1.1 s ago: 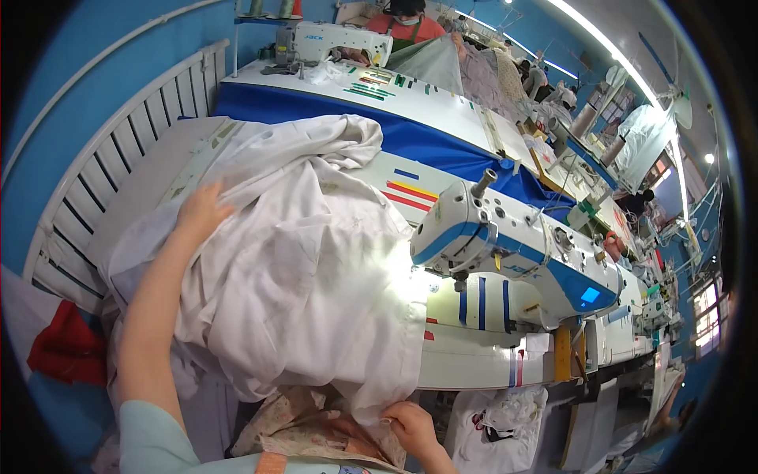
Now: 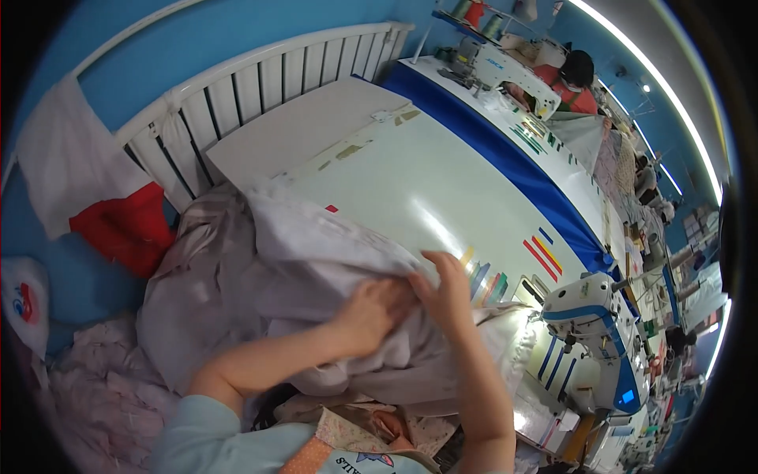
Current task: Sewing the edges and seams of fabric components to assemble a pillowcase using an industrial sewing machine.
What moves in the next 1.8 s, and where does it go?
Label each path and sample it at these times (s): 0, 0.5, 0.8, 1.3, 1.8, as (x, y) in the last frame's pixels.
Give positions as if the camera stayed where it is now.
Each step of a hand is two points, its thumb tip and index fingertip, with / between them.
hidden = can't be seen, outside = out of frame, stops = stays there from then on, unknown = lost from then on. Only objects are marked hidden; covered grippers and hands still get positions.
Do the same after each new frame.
pale lilac pillowcase fabric: (326, 296) (321, 312) (328, 321) (336, 339) (337, 350)
left hand: (382, 315)/(403, 293) (310, 240)/(301, 222) (301, 262)/(294, 252) (281, 334)/(275, 328) (284, 347)/(296, 342)
right hand: (422, 284)/(435, 263) (393, 283)/(401, 273) (407, 287)/(412, 280) (439, 311)/(438, 302) (441, 318)/(443, 311)

